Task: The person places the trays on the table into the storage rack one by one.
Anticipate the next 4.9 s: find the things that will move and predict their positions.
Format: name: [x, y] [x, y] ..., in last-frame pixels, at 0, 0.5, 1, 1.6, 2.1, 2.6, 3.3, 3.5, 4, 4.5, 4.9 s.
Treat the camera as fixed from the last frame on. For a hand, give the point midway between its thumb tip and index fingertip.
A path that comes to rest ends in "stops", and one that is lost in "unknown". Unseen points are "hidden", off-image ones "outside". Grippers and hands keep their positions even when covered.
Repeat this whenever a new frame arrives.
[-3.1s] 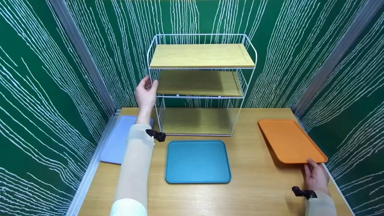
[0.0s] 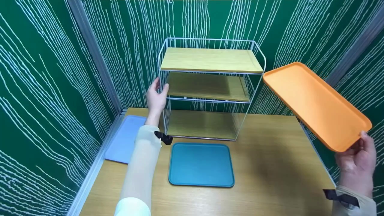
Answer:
orange tray: hidden hidden [282, 116] [256, 109] [237, 93] [226, 83] [219, 80] [218, 77] [217, 73] [214, 67] [214, 67]

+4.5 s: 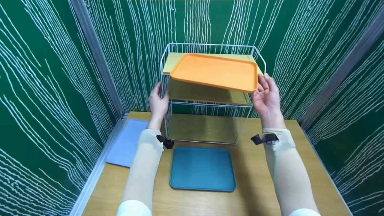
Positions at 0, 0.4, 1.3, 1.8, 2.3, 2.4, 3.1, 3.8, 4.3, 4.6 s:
orange tray: [215, 72] [215, 72] [213, 64] stops
right hand: [269, 73] [256, 86] [236, 76] [236, 75] [232, 108] [232, 116] [237, 152] [244, 165] [240, 170] [240, 171]

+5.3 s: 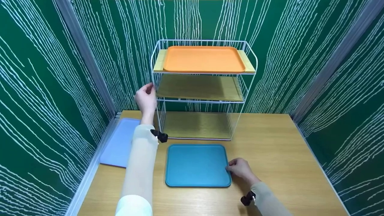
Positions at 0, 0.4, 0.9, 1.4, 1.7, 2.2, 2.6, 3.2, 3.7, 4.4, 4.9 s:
teal tray: [198, 165] [198, 165] [199, 164] [201, 162] [204, 158] [210, 148] [213, 143] [217, 132] [213, 120] [204, 105] [199, 101]
right hand: [235, 166] [235, 166] [235, 163] [238, 160] [242, 157] [250, 148] [254, 142] [260, 132] [257, 122] [246, 107] [240, 102]

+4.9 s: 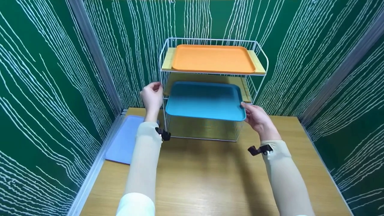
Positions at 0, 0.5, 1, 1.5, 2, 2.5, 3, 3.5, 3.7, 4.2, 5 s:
teal tray: [206, 101] [207, 98] [206, 97] [205, 95] [206, 94] [207, 86] stops
right hand: [248, 103] [249, 101] [249, 107] [237, 112] [229, 107] [229, 100] [229, 98] [236, 101] [257, 98] [263, 99] [262, 97]

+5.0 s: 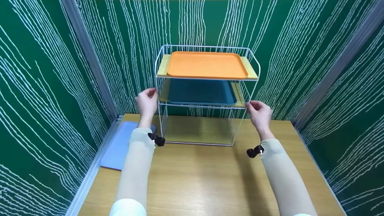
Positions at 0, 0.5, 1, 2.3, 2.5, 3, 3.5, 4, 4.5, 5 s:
light lavender-blue tray: [127, 146] [127, 146] [127, 146] [125, 148] [126, 149] [126, 150] [124, 156] [138, 165] [145, 171] [156, 176]
left hand: [165, 88] [132, 125] [113, 163] [117, 167] [118, 167] [115, 168] [108, 177] [116, 179] [122, 180] [133, 179]

